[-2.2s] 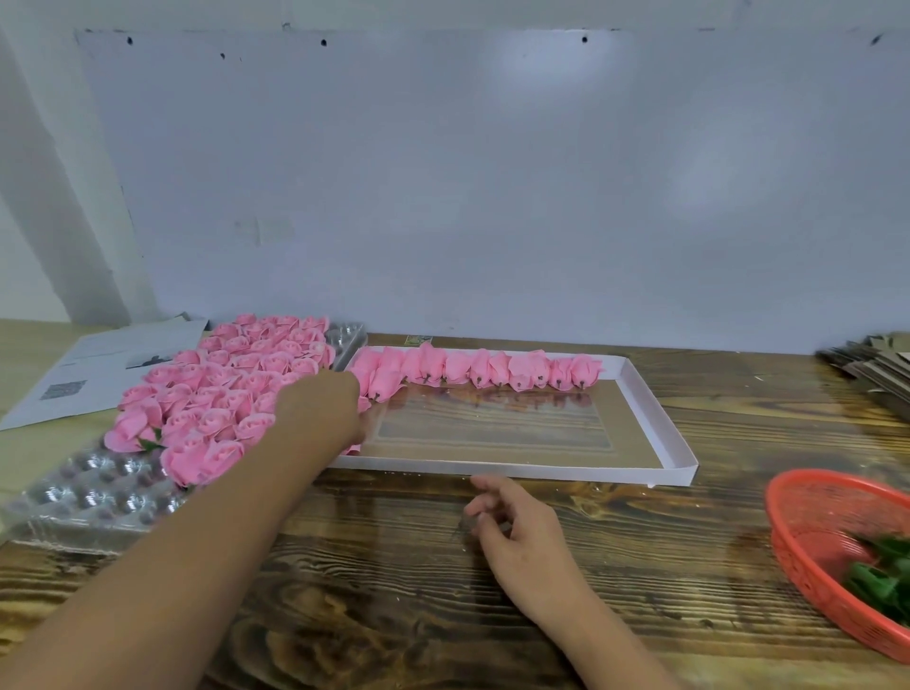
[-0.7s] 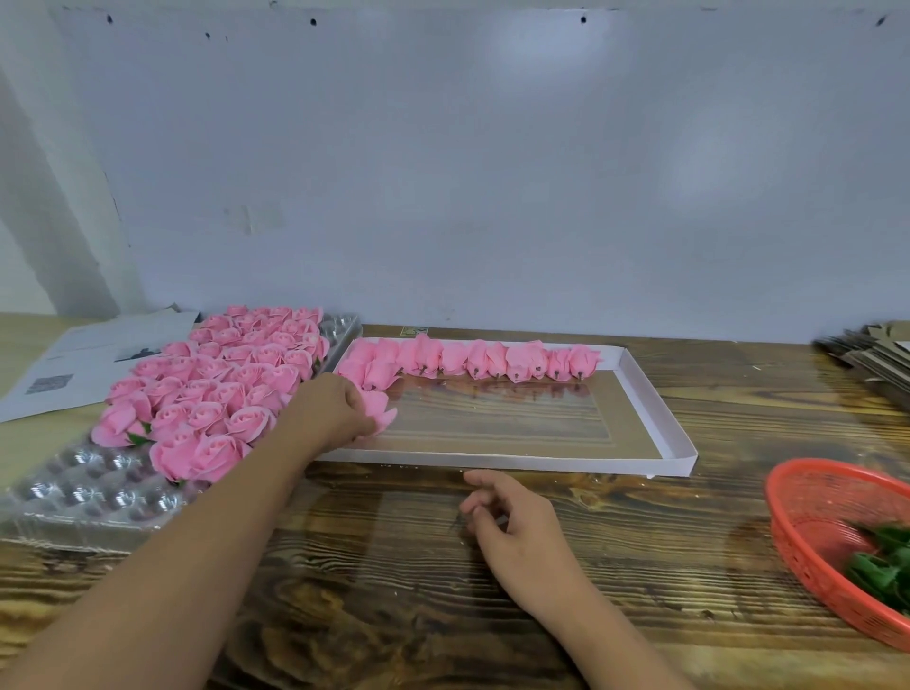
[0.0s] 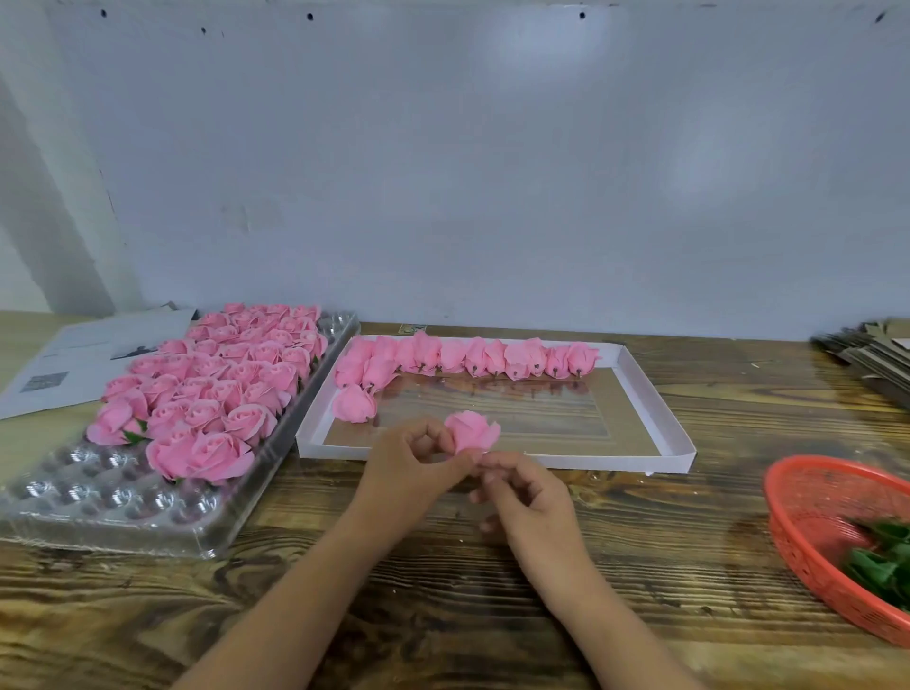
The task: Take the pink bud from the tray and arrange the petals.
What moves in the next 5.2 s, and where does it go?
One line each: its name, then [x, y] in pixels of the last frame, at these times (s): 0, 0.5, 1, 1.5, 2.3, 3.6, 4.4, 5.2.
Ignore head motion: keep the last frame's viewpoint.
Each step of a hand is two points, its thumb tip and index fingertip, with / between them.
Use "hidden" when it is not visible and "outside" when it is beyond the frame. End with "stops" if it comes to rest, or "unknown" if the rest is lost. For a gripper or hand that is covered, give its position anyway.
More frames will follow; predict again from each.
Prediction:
pink rose bud: [471, 434] [480, 448] [484, 458] [476, 457] [480, 463] [464, 477] [449, 477] [437, 472]
left hand: [475, 459]/[452, 461] [490, 476]/[468, 479] [482, 477]/[480, 486] [474, 465]/[459, 436] [488, 482]/[480, 450] [516, 493]/[513, 469] [480, 450]/[507, 451] [480, 441]/[504, 442]
right hand: [487, 479]/[470, 464] [498, 462]/[491, 457] [494, 468]/[484, 456] [485, 471]/[473, 465] [489, 473]/[488, 461] [463, 501]/[465, 467] [467, 500]/[442, 472] [446, 503]/[441, 470]

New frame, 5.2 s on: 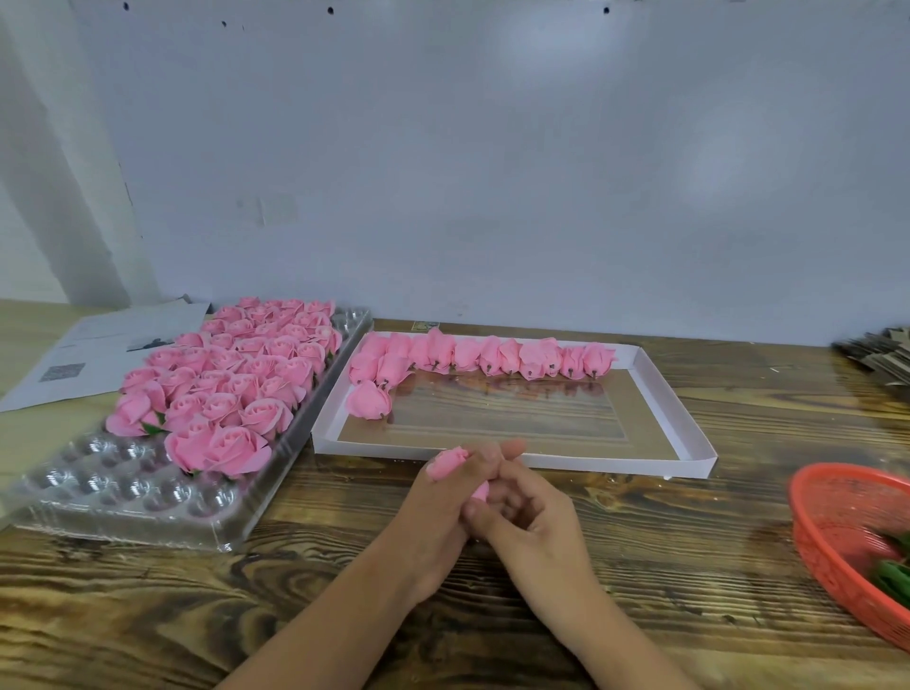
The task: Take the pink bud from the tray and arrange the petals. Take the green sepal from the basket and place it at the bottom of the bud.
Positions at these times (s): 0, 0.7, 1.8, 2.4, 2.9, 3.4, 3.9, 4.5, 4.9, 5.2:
green sepal: hidden hidden hidden hidden hidden hidden hidden [898, 450] [768, 434] [571, 453]
left hand: [502, 441]/[525, 442] [513, 445]/[516, 449] [443, 445]/[446, 488] [441, 443]/[445, 484] [440, 443]/[443, 482] [441, 442]/[445, 481] [442, 442]/[444, 483] [441, 441]/[450, 476] [440, 442]/[449, 476] [437, 441]/[443, 480]
right hand: [464, 503]/[460, 469] [477, 487]/[478, 460] [613, 472]/[600, 458] [797, 541]/[811, 537] [795, 525]/[810, 515] [831, 523]/[834, 524] [860, 470]/[862, 447] [881, 429]/[887, 434] [751, 413]/[730, 433] [572, 443]/[548, 446]

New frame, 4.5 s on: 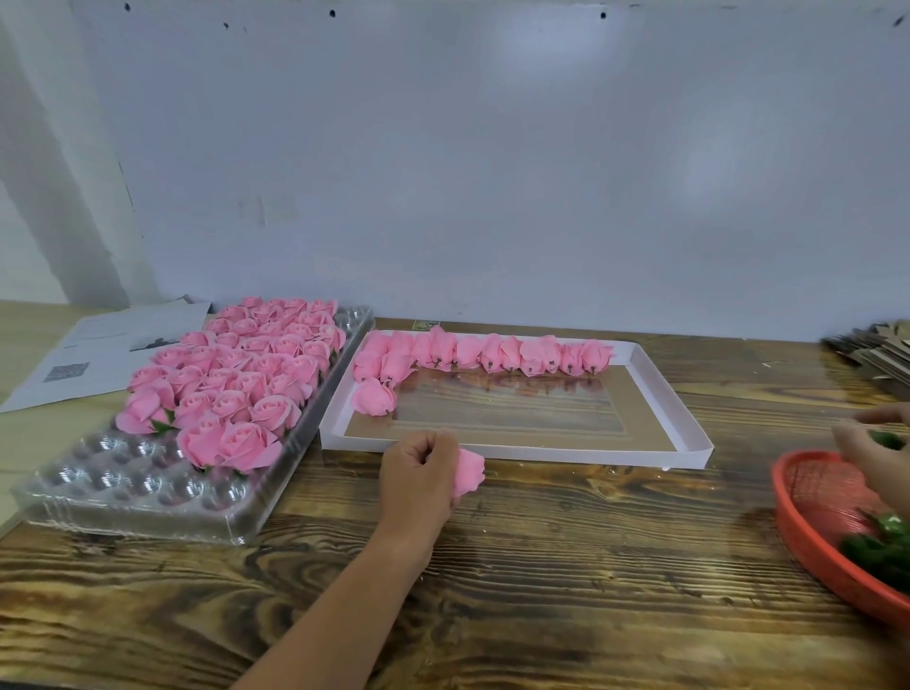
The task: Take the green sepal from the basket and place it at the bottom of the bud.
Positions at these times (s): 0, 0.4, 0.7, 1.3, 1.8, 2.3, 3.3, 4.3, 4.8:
pink rose bud: [466, 472] [466, 472] [464, 471] [469, 473] [469, 476] [469, 477] [474, 487] [493, 468] [504, 465]
green sepal: [884, 440] [763, 423] [575, 444] [508, 477] [485, 479] [486, 477] [486, 487] [518, 467] [519, 490]
left hand: [447, 435]/[456, 469] [446, 436]/[455, 469] [444, 435]/[450, 473] [446, 440]/[449, 479] [451, 442]/[462, 476] [459, 444]/[475, 469] [464, 435]/[483, 476] [490, 432]/[496, 440] [516, 472]/[511, 442]
right hand: [869, 420]/[875, 425] [746, 404]/[727, 424] [576, 435]/[552, 438] [510, 473]/[491, 459] [495, 494]/[490, 466] [500, 487]/[491, 463] [499, 497]/[489, 486] [505, 480]/[507, 457] [489, 507]/[486, 456]

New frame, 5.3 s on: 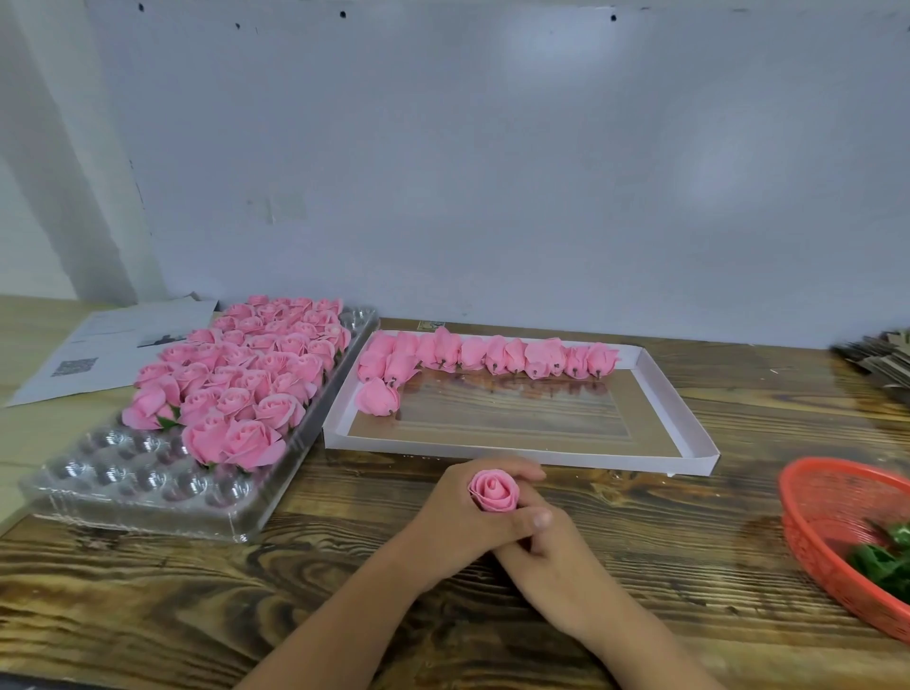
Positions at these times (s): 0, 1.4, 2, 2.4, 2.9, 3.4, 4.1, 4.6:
pink rose bud: [493, 489] [492, 493] [511, 477] [495, 493] [501, 482] [503, 488] [519, 467] [498, 469]
left hand: [546, 507]/[544, 470] [526, 470]/[537, 481] [552, 509]/[531, 430] [534, 477]/[544, 467] [545, 494]/[525, 418] [550, 505]/[546, 463] [535, 506]/[526, 439] [514, 496]/[500, 438]
right hand: [483, 517]/[460, 490] [483, 509]/[469, 487] [495, 496]/[479, 467] [484, 513]/[471, 501] [488, 503]/[472, 476] [496, 513]/[472, 488] [509, 499]/[507, 463] [490, 514]/[495, 476]

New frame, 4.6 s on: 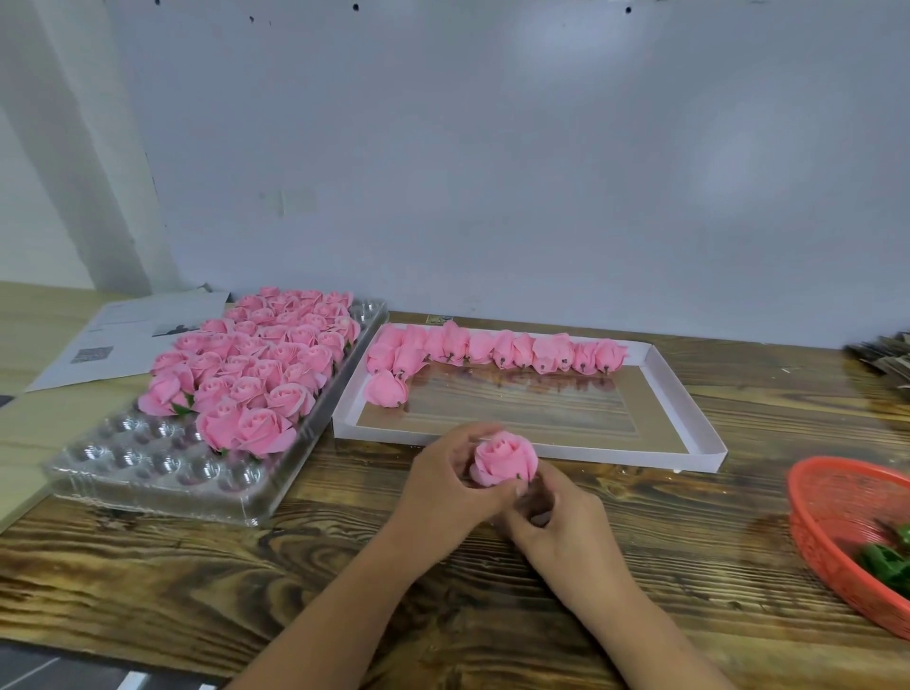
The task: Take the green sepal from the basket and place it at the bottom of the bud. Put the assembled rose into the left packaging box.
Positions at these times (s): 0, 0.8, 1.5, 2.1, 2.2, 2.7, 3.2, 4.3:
pink rose bud: [505, 461] [132, 410] [183, 416] stops
left hand: [520, 488]/[507, 430] [166, 429]/[137, 390] [203, 446]/[191, 392] [195, 438]/[174, 385] [195, 439]/[178, 388] [199, 437]/[183, 384] [195, 440]/[190, 387] [196, 445]/[192, 389]
right hand: [496, 505]/[501, 467] [514, 500]/[512, 449] stops

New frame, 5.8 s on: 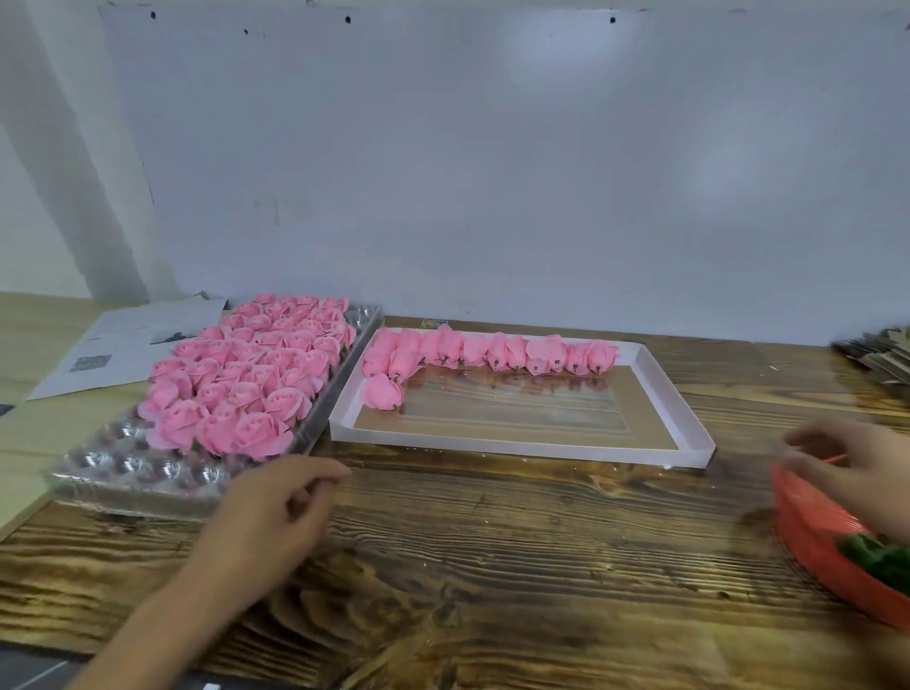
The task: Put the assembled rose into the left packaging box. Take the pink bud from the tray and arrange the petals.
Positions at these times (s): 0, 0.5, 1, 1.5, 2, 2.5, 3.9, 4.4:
pink rose bud: [381, 393] [390, 391] [402, 391] [446, 409] [449, 403] [497, 379] [465, 429] [460, 426]
left hand: [327, 491]/[355, 478] [395, 398]/[381, 387] [413, 408]/[405, 383] [433, 405]/[440, 388] [448, 404]/[448, 388] [508, 391]/[505, 396] [483, 393]/[512, 409] [494, 394]/[511, 413]
right hand: [788, 475]/[788, 460] [718, 434]/[706, 429] [627, 420]/[618, 416] [472, 415]/[489, 407] [445, 407]/[457, 421] [494, 396]/[481, 389] [469, 456]/[472, 410] [468, 448]/[467, 434]

